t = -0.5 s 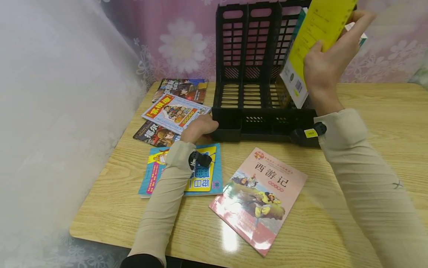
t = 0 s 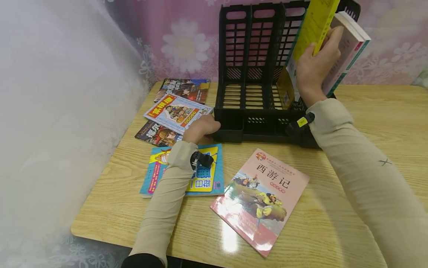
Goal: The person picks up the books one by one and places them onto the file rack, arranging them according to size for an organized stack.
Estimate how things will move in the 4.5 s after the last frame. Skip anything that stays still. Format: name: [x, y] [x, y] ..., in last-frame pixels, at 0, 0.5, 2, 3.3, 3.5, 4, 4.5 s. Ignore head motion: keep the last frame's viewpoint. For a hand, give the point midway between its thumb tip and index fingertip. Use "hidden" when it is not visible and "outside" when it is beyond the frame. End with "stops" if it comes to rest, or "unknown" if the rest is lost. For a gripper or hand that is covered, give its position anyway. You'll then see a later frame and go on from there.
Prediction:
yellow book: [310, 39] [302, 41] [291, 55] [296, 60] [296, 60] [295, 59] [300, 61]
right hand: [319, 35] [308, 43] [306, 40] [322, 41] [322, 40] [312, 43] [336, 73]

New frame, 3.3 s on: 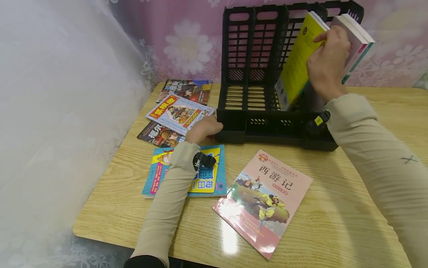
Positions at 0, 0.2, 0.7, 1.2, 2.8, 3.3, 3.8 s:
left hand: [222, 129] [222, 129] [221, 130] [222, 130] [221, 127] [258, 143] [269, 169]
right hand: [325, 43] [325, 42] [315, 44] [339, 74] unknown

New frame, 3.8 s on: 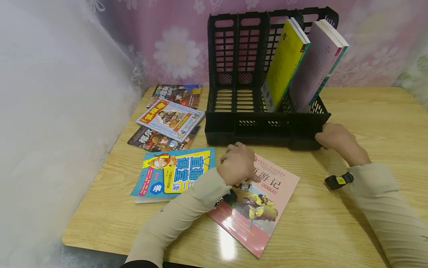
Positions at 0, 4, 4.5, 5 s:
pink illustrated book: [255, 203] [242, 53] [244, 59] [250, 61]
left hand: [257, 169] [240, 40] [245, 54] [254, 68]

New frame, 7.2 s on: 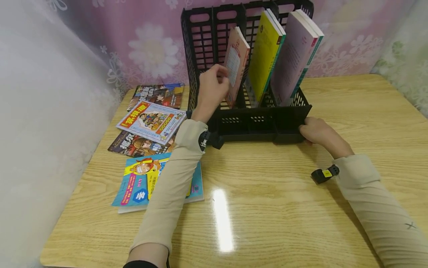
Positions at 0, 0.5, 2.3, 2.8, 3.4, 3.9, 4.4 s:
pale blue book with red and yellow title: [152, 122] [152, 122] [152, 105] [159, 100] [164, 69] [202, 50] [227, 46]
left hand: [230, 75] [168, 79] [141, 91] [161, 97] [165, 71] [200, 46] [229, 39]

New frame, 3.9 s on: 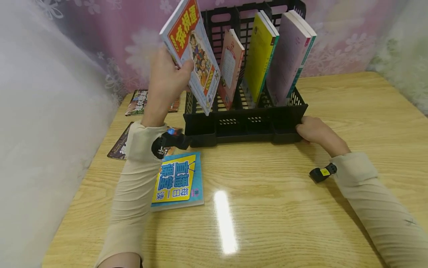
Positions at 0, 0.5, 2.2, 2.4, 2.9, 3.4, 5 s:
pink illustrated book: [230, 69] [230, 69] [230, 69] [230, 69] [238, 64] [237, 66] [241, 67]
pale blue book with red and yellow title: [195, 54] [221, 49] [225, 62] [233, 64] [231, 65] [228, 66] [234, 69]
left hand: [194, 50] [223, 42] [231, 66] [236, 81] [234, 85] [233, 83] [187, 156]

